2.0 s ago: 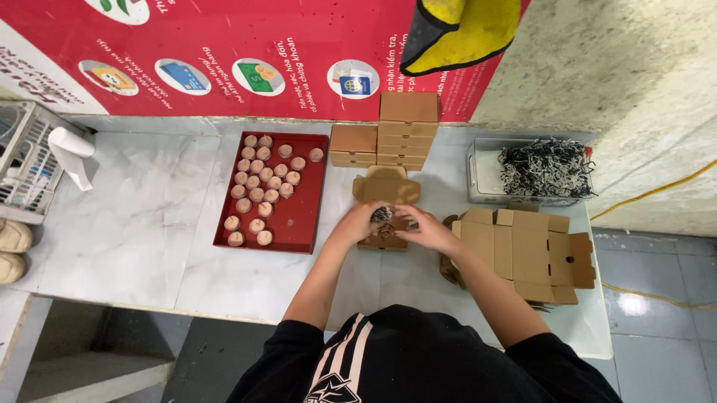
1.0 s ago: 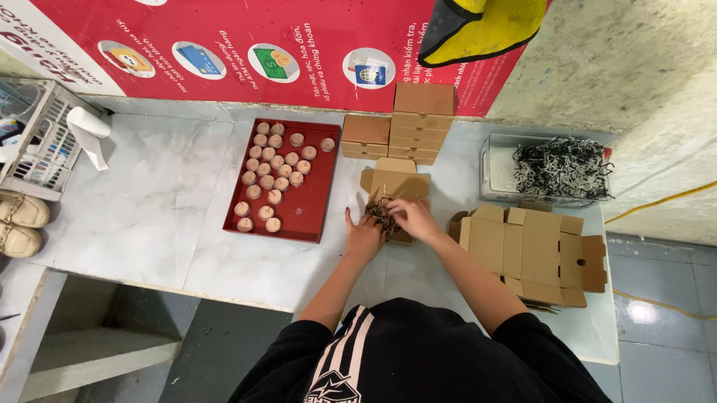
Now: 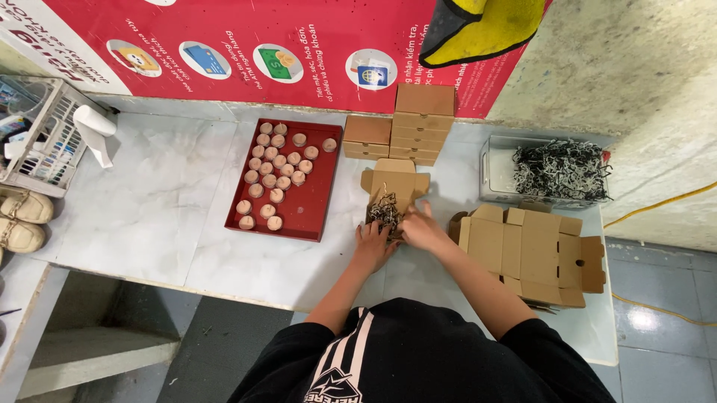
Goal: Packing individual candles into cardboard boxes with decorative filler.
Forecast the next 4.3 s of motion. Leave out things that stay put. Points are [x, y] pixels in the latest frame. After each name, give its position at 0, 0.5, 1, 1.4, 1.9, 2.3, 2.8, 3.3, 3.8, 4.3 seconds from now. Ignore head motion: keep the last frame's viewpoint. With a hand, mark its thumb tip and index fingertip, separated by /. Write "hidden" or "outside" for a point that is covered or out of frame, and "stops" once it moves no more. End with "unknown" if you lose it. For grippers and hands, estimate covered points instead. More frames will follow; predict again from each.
tuft of black and white shredded paper: [385, 213] [383, 211] [391, 218] [392, 215] [398, 223] stops
small clear plastic bag: hidden hidden hidden hidden hidden [518, 167] [528, 173] [399, 212] [364, 208] [330, 225]
left hand: [397, 245]/[388, 225] [396, 244]/[387, 225] [393, 240]/[385, 218] [400, 247]/[397, 233] [404, 247]/[400, 235] [409, 244]/[403, 235] [403, 233]/[400, 212] [371, 187]/[397, 198] [359, 210]/[361, 206] [322, 228]/[326, 215]
right hand: [409, 233]/[403, 235] [408, 227]/[395, 223] [410, 232]/[403, 232] [433, 190]/[425, 179] [498, 175]/[515, 174] [521, 163]/[524, 164] [541, 162]/[541, 159] [404, 219]/[405, 217] [377, 220]/[368, 205] [337, 235]/[338, 229]

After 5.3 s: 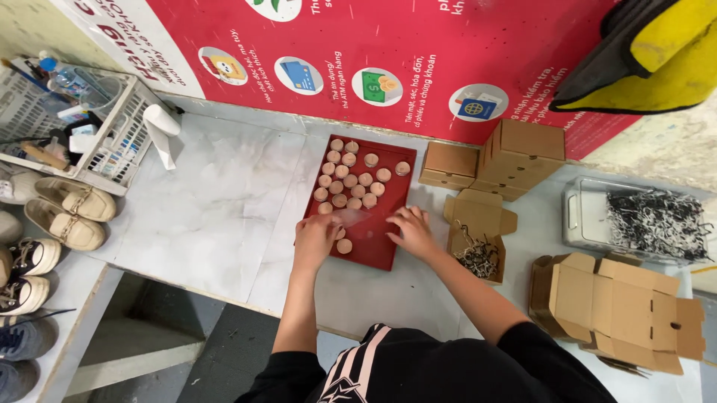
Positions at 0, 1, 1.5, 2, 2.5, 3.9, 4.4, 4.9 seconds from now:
small clear plastic bag: [350, 222] [365, 222] [446, 239] [474, 247] [482, 240] [475, 262] stops
pink tealight candle: [370, 200] [401, 210] [452, 226] [473, 245] [482, 251] [480, 266] stops
left hand: [338, 226]/[339, 224] [362, 231]/[366, 226] [443, 249]/[445, 247] [462, 257]/[464, 253] [463, 239]/[465, 233] [466, 282]/[450, 233] [467, 290]/[455, 244] [469, 295]/[455, 233]
right hand: [388, 235]/[388, 221] [407, 222]/[406, 203] [466, 239]/[461, 216] [480, 246]/[474, 238] [502, 259]/[497, 250] [509, 267]/[508, 259] [501, 266]/[504, 253] [518, 248]/[510, 248]

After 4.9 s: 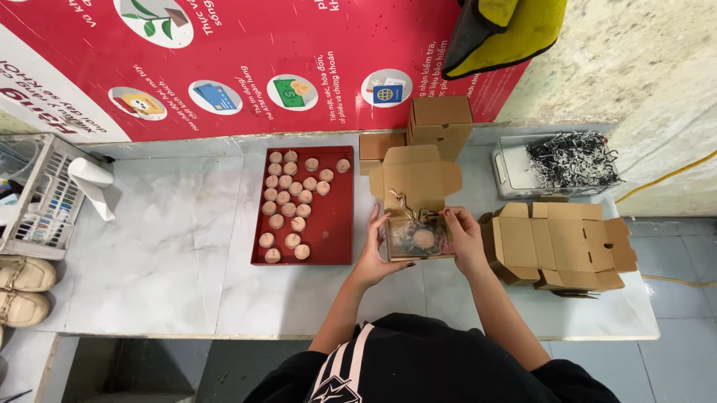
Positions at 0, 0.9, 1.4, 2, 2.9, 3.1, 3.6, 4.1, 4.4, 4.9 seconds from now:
brown cardboard mailer box: [417, 218] [412, 225] [408, 223] [393, 220] [379, 143] stops
left hand: [413, 265]/[388, 211] [400, 244]/[376, 210] [399, 243]/[374, 210] [371, 232]/[363, 215] [362, 152]/[353, 140] [358, 149]/[349, 143] [353, 148]/[351, 147] [355, 166]/[342, 153] [412, 218]/[414, 208] [526, 274]/[516, 220]
right hand: [450, 212]/[444, 214] [451, 224]/[443, 207] [430, 232]/[435, 204] [424, 228]/[430, 209] [398, 160]/[394, 160] [426, 175]/[438, 175] [429, 172]/[446, 151] [467, 186]/[470, 177] [487, 238]/[505, 244] [554, 212]/[557, 217]

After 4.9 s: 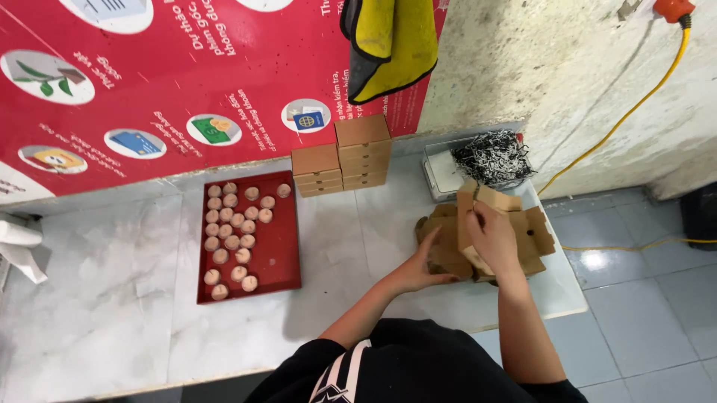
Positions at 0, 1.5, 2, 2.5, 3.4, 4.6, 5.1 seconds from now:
brown cardboard mailer box: [482, 229] [361, 239] [361, 238] [363, 243] [365, 234] stops
left hand: [454, 276]/[440, 226] [338, 272]/[333, 258] [356, 283]/[329, 240] [358, 280]/[342, 242] [364, 279]/[351, 248] [412, 225]/[412, 209] [461, 174]/[462, 156]
right hand: [469, 215]/[473, 219] [394, 270]/[398, 261] [398, 266]/[396, 231] [391, 271]/[380, 222] [386, 256]/[391, 229] [475, 162]/[485, 142] [489, 151]/[494, 143]

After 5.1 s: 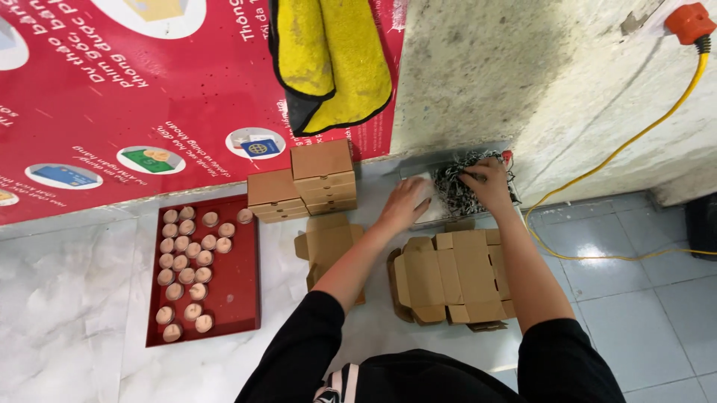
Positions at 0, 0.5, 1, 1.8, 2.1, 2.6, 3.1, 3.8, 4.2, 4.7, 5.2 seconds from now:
tuft of black and white shredded paper: [453, 181] [440, 181] [439, 183] [305, 251] [323, 274] [331, 282] [339, 286] [340, 280] [344, 279] [348, 292] [329, 283]
small clear plastic bag: hidden hidden hidden hidden hidden hidden hidden hidden [426, 194] [433, 194] [396, 216]
left hand: [428, 203]/[430, 183] [433, 175]/[428, 171] [434, 181]/[433, 180] [296, 252]/[300, 244] [314, 275]/[317, 266] [319, 289]/[319, 267] [329, 300]/[327, 290] [337, 302]/[338, 289] [344, 290]/[336, 270] [364, 267]/[356, 249] [364, 258]/[366, 252]
right hand: [461, 176]/[467, 168] [443, 193]/[447, 174] [442, 201]/[448, 183] [424, 201]/[425, 181] [339, 293]/[326, 252] [342, 278]/[338, 274] [351, 282]/[337, 285] [434, 191]/[432, 181] [428, 198]/[440, 189] [443, 186]/[442, 182] [410, 220]/[433, 186]

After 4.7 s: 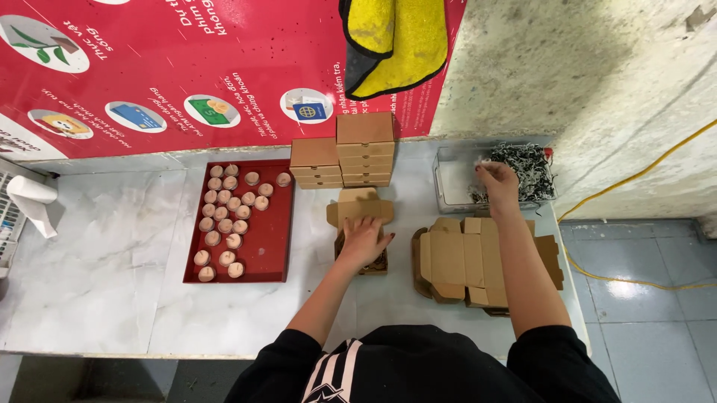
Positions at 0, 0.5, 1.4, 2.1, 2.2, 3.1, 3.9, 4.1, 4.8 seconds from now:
tuft of black and white shredded paper: [373, 260] [354, 250] stops
small clear plastic bag: [467, 177] [429, 191] [320, 256] [289, 262] [284, 262] [271, 258] [207, 251] [205, 251] [244, 239]
pink tealight candle: [261, 203] [261, 203] [261, 203] [261, 203] [261, 203] [261, 203] [261, 203] [258, 202] [256, 226]
left hand: [392, 237]/[385, 220] [393, 227]/[395, 224] [311, 246]/[320, 238] [279, 256]/[285, 250] [277, 255]/[282, 251] [258, 266]/[257, 259] [195, 259]/[194, 254] [191, 262]/[192, 257] [246, 249]/[249, 245]
right hand: [479, 169]/[478, 165] [443, 195]/[469, 166] [336, 265]/[330, 265] [298, 270]/[297, 264] [289, 275]/[287, 267] [276, 270]/[276, 260] [253, 221]/[261, 203] [248, 210]/[257, 188] [257, 232]/[248, 217]

